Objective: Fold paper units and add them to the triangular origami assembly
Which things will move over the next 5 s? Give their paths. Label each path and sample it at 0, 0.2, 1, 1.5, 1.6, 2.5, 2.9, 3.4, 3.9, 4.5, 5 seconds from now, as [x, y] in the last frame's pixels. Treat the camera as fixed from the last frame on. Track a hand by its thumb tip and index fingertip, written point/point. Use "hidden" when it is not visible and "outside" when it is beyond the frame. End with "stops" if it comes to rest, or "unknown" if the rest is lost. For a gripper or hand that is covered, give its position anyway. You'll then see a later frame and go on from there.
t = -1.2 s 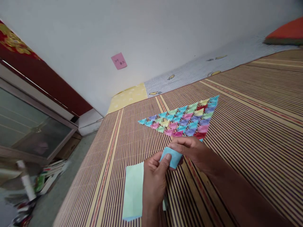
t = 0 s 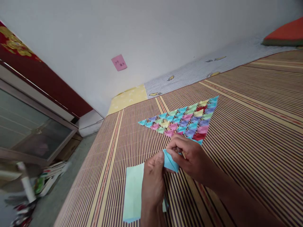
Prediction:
light blue folded paper: [170, 161] [171, 162] [173, 163] [164, 157] [165, 157] [166, 146] [163, 148] [165, 155] [164, 154] [164, 155] [165, 159]
left hand: [162, 150]/[174, 164] [166, 152]/[175, 164] [173, 154]/[177, 165] [158, 149]/[161, 155] [157, 149]/[160, 156] [167, 154]/[162, 142] [163, 155]/[160, 146] [159, 152]/[162, 150] [158, 151]/[158, 153] [159, 151]/[158, 156] [161, 151]/[154, 147]
right hand: [169, 149]/[171, 156] [169, 149]/[171, 155] [166, 149]/[167, 154] [164, 153]/[176, 163] [165, 153]/[176, 162] [169, 140]/[175, 155] [171, 150]/[165, 145] [169, 150]/[171, 156] [167, 147]/[172, 153] [166, 149]/[171, 155] [165, 151]/[171, 157]

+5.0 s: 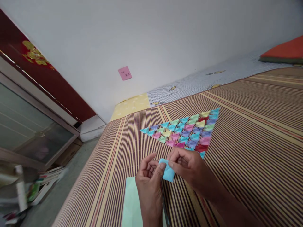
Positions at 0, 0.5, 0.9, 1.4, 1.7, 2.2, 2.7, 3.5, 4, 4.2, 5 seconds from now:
light blue folded paper: [167, 170] [166, 171] [169, 169] [166, 157] [165, 153] [166, 159] [160, 158] [166, 159] [168, 160] [168, 160] [174, 165]
left hand: [163, 161]/[156, 157] [159, 162]/[160, 166] [160, 162]/[162, 167] [160, 160]/[159, 163] [167, 161]/[166, 165] [161, 161]/[161, 161] [157, 161]/[160, 162] [158, 162]/[159, 161] [166, 163]/[162, 161] [166, 163]/[162, 161] [169, 166]/[167, 168]
right hand: [167, 162]/[173, 168] [166, 164]/[169, 168] [170, 159]/[172, 167] [165, 166]/[169, 171] [169, 157]/[173, 163] [167, 161]/[168, 169] [166, 161]/[164, 164] [173, 150]/[173, 160] [168, 158]/[167, 156] [172, 151]/[171, 155] [173, 154]/[175, 158]

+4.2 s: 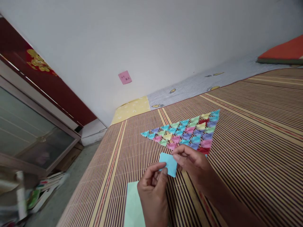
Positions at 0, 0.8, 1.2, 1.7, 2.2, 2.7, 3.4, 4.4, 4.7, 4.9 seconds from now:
light blue folded paper: [169, 164] [176, 170] [176, 171] [165, 170] [162, 165] [162, 165] [162, 166] [167, 173] [166, 171] [169, 171]
left hand: [167, 167]/[164, 165] [171, 170]/[169, 172] [174, 169]/[171, 170] [158, 172]/[158, 163] [157, 171]/[160, 169] [159, 167]/[160, 167] [159, 166]/[158, 170] [164, 167]/[165, 171] [161, 165]/[163, 170] [164, 166]/[165, 171]
right hand: [173, 155]/[173, 159] [175, 159]/[177, 162] [172, 159]/[175, 162] [178, 167]/[168, 167] [170, 165]/[169, 173] [169, 166]/[172, 173] [166, 164]/[169, 171] [171, 163]/[167, 159] [170, 162]/[174, 169] [172, 161]/[177, 170]

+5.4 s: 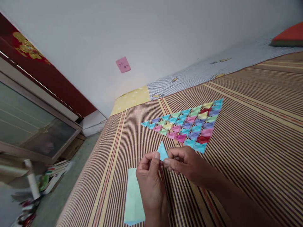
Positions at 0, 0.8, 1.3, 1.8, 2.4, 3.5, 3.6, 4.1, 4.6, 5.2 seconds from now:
light blue folded paper: [162, 152] [159, 154] [166, 153] [168, 151] [164, 151] [168, 152] [169, 151] [165, 152] [166, 157] [167, 155]
left hand: [159, 153]/[159, 158] [157, 155]/[153, 156] [161, 152]/[160, 152] [169, 153]/[157, 144] [170, 153]/[163, 149] [165, 152]/[160, 150] [170, 154]/[166, 150] [166, 158]/[160, 151] [163, 156]/[164, 159] [164, 154]/[163, 158]
right hand: [165, 161]/[176, 170] [166, 162]/[173, 173] [169, 154]/[167, 157] [174, 148]/[165, 149] [170, 149]/[170, 152] [167, 150]/[172, 153] [167, 149]/[171, 151] [172, 156]/[166, 147] [168, 155]/[168, 158] [169, 152]/[172, 158]

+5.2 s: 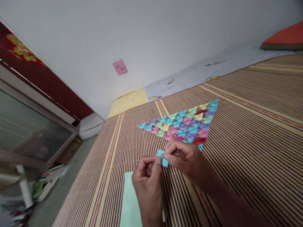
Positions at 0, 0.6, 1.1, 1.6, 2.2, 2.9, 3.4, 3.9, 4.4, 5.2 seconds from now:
light blue folded paper: [163, 158] [161, 159] [163, 158] [164, 159] [165, 162] [157, 157] [156, 154] [158, 156] [157, 156] [159, 154]
left hand: [160, 157]/[159, 161] [157, 156]/[154, 160] [162, 157]/[153, 153] [162, 158]/[165, 166] [163, 158]/[163, 159] [157, 157]/[159, 157] [153, 158]/[153, 157] [155, 158]/[156, 163] [155, 157]/[155, 162] [155, 155]/[160, 167]
right hand: [165, 155]/[168, 160] [163, 155]/[166, 160] [163, 154]/[163, 157] [163, 155]/[166, 162] [165, 161]/[168, 166] [164, 157]/[162, 161] [163, 156]/[162, 163] [164, 157]/[165, 164] [161, 156]/[164, 162] [162, 157]/[165, 156]

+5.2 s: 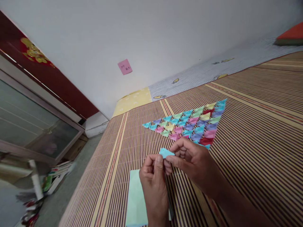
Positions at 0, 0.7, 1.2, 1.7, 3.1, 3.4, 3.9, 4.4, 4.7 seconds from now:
light blue folded paper: [165, 153] [163, 154] [164, 156] [168, 158] [163, 156] [163, 157] [166, 154] [171, 157] [171, 158]
left hand: [161, 154]/[166, 166] [164, 156]/[166, 163] [159, 155]/[159, 155] [164, 155]/[165, 159] [163, 154]/[158, 154] [155, 153]/[154, 153] [166, 153]/[162, 153] [164, 150]/[173, 151] [168, 151]/[171, 155]
right hand: [168, 156]/[171, 155] [169, 154]/[172, 163] [168, 156]/[168, 161] [170, 155]/[167, 159] [168, 158]/[167, 164] [173, 152]/[173, 159] [171, 156]/[170, 161] [180, 157]/[173, 160] [176, 156]/[173, 158]

